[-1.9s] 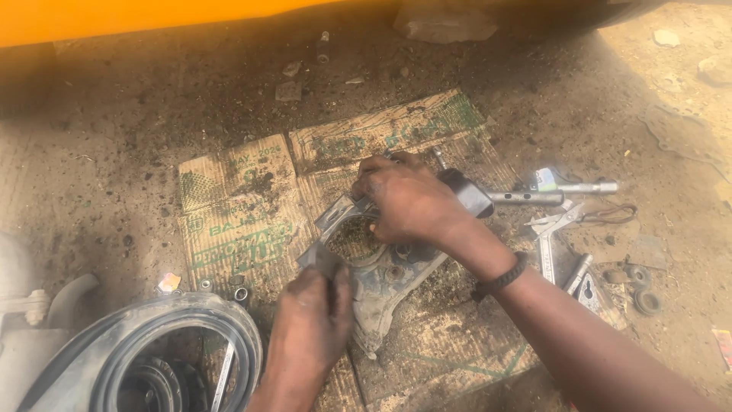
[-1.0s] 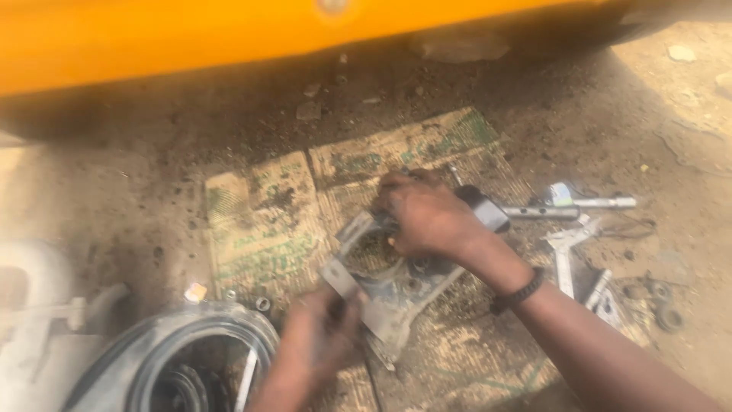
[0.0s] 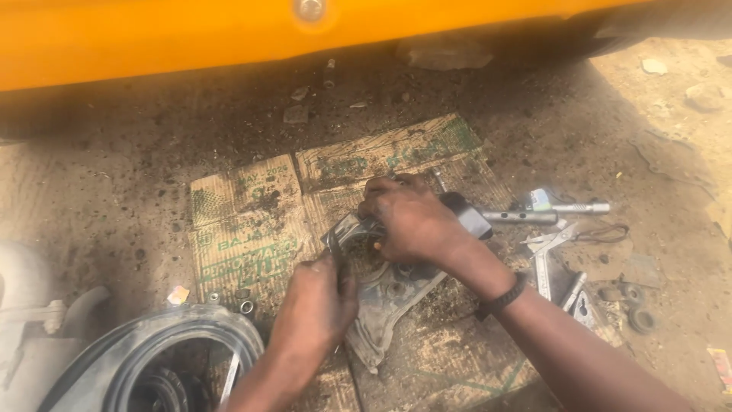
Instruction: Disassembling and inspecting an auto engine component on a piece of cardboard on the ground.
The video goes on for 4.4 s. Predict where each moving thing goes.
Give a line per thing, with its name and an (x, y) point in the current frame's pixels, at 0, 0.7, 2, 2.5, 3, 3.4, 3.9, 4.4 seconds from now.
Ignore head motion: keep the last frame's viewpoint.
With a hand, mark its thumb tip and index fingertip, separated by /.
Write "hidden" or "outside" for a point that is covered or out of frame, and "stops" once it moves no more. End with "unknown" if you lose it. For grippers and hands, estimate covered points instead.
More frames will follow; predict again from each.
dirty dark engine cover with round opening: (389, 277) (393, 273) (392, 277) (383, 277) (427, 272) (451, 307) stops
flat metal scraper blade: (336, 254) (349, 269) (333, 312) (345, 322) (307, 317) (336, 293) (381, 294) (372, 290)
left hand: (363, 290)/(362, 291) (377, 295)/(386, 293) (339, 309)/(338, 316) (355, 334)/(354, 320) (308, 321)/(310, 301) (351, 296)/(357, 280) (380, 286)/(387, 278) (392, 309)/(397, 300)
right hand: (385, 249)/(362, 214) (386, 251)/(365, 216) (377, 251)/(366, 215) (376, 262)/(358, 217) (432, 203)/(443, 196) (460, 287)/(470, 247) (471, 299)/(477, 253) (476, 311)/(481, 264)

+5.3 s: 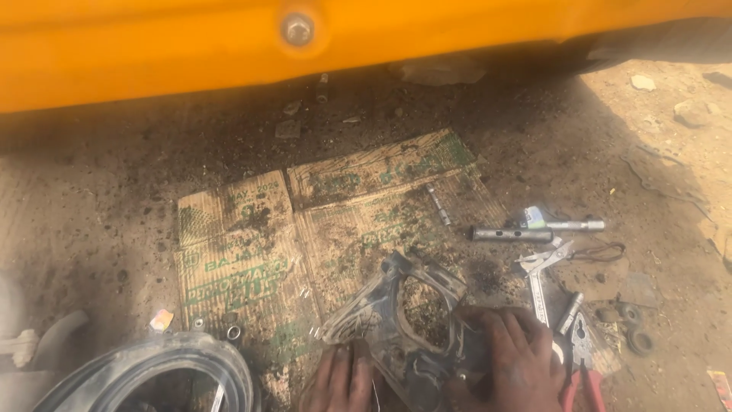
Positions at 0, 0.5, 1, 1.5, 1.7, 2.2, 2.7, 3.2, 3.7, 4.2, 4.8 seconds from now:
flat metal scraper blade: (375, 389) hidden hidden hidden hidden (350, 327) (377, 336) (386, 322) (355, 325) (318, 351) (332, 363)
left hand: (376, 371)/(361, 346) (363, 359)/(366, 347) (380, 361)/(380, 351) (373, 365)/(377, 347) (361, 360)/(356, 339) (358, 321)/(367, 304) (352, 346)/(372, 326) (354, 323)/(362, 338) (362, 330)/(371, 319) (344, 341)/(351, 337) (364, 368)/(361, 357)
right hand: (461, 382)/(465, 309) (453, 374)/(462, 305) (451, 381)/(461, 314) (463, 386)/(462, 323) (458, 381)/(462, 324) (463, 388)/(463, 329) (464, 388)/(463, 326) (469, 384)/(467, 322) (467, 381)/(469, 323) (467, 367)/(467, 319) (464, 369)/(467, 322)

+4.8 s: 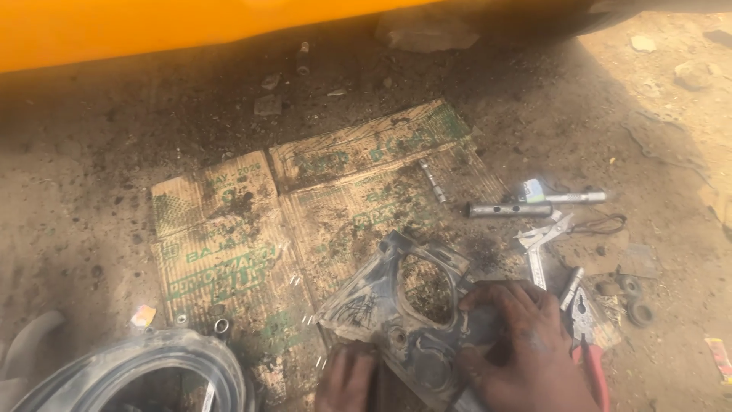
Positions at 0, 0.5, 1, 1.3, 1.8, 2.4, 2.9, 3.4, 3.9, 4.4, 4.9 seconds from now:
flat metal scraper blade: (334, 359) (347, 368) (385, 348) (371, 274) (362, 269) (353, 308) (345, 297) (376, 300) (378, 331) (358, 314) (397, 342)
left hand: (366, 362)/(363, 351) (364, 348)/(368, 337) (388, 330)/(387, 331) (388, 289)/(386, 284) (382, 292)/(382, 298) (386, 315)/(381, 309) (385, 312)/(378, 315) (400, 316)/(392, 315) (385, 326)/(383, 310) (396, 327)/(386, 320) (411, 339)/(415, 324)

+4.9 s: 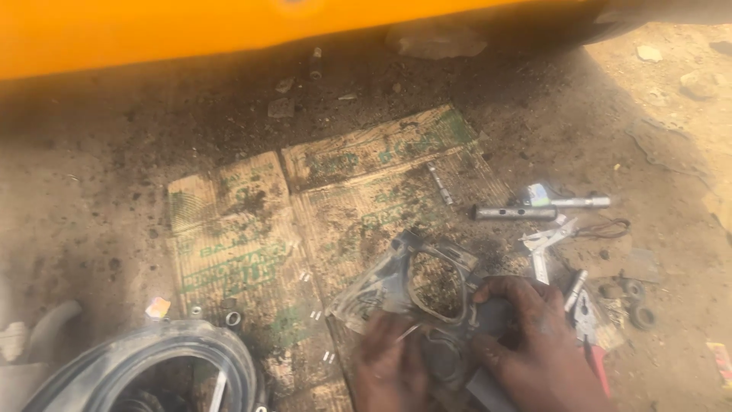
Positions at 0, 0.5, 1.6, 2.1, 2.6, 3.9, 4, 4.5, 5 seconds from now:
flat metal scraper blade: (403, 335) hidden hidden (358, 353) hidden (357, 343) (367, 345) (335, 334) (337, 352)
left hand: (416, 333)/(421, 319) (392, 323)/(398, 312) (373, 346)/(371, 342) (379, 341)/(384, 328) (385, 393)/(387, 380) (362, 364)/(365, 352) (371, 364)/(375, 352) (365, 352)/(357, 344) (380, 351)/(371, 345)
right hand: (478, 345)/(481, 300) (479, 348)/(484, 301) (481, 358)/(480, 324) (481, 356)/(481, 330) (482, 349)/(482, 324) (484, 356)/(482, 328) (485, 356)/(483, 328) (487, 360)/(482, 331) (479, 363)/(476, 330)

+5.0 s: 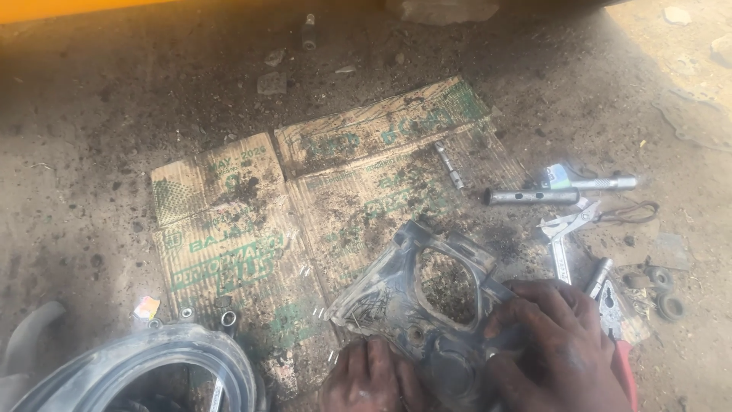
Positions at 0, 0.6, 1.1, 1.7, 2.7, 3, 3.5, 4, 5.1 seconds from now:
dirty dark engine cover with round opening: (441, 331) (439, 335) (443, 339) (444, 335) (440, 343) (447, 340) (445, 332) (439, 339) (469, 311)
flat metal scraper blade: (346, 351) (349, 371) (353, 356) hidden hidden hidden hidden hidden hidden
left hand: (392, 351)/(383, 345) (385, 377)/(375, 362) (354, 356)/(328, 334) (346, 353)/(344, 331) (357, 366)/(356, 331) (389, 379)/(385, 355) (363, 355)/(364, 338) (386, 356)/(370, 332) (367, 365)/(363, 334)
right hand: (501, 365)/(497, 330) (496, 360)/(491, 326) (474, 365)/(499, 304) (485, 371)/(498, 301) (488, 383)/(493, 305) (487, 383)/(495, 303) (487, 375)/(495, 301) (483, 381)/(493, 304) (517, 297)/(502, 277)

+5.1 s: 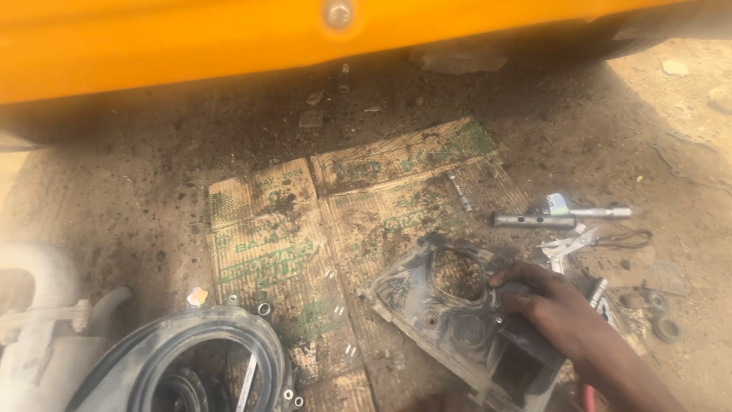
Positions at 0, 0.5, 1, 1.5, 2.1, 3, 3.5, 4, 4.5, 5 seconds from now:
left hand: (373, 366)/(371, 337) (356, 342)/(360, 325) (353, 329)/(352, 326) (364, 353)/(358, 325) (371, 332)/(365, 321) (361, 356)/(359, 325) (362, 343)/(355, 323) (362, 352)/(367, 329) (377, 353)/(370, 328) (389, 348)/(378, 338)
right hand: (509, 305)/(497, 289) (497, 297)/(488, 288) (500, 298)/(493, 287) (498, 295)/(490, 291) (504, 297)/(493, 291) (499, 292)/(491, 284) (498, 295)/(494, 286) (501, 292)/(495, 284) (497, 290)/(490, 284) (497, 299)/(487, 289)

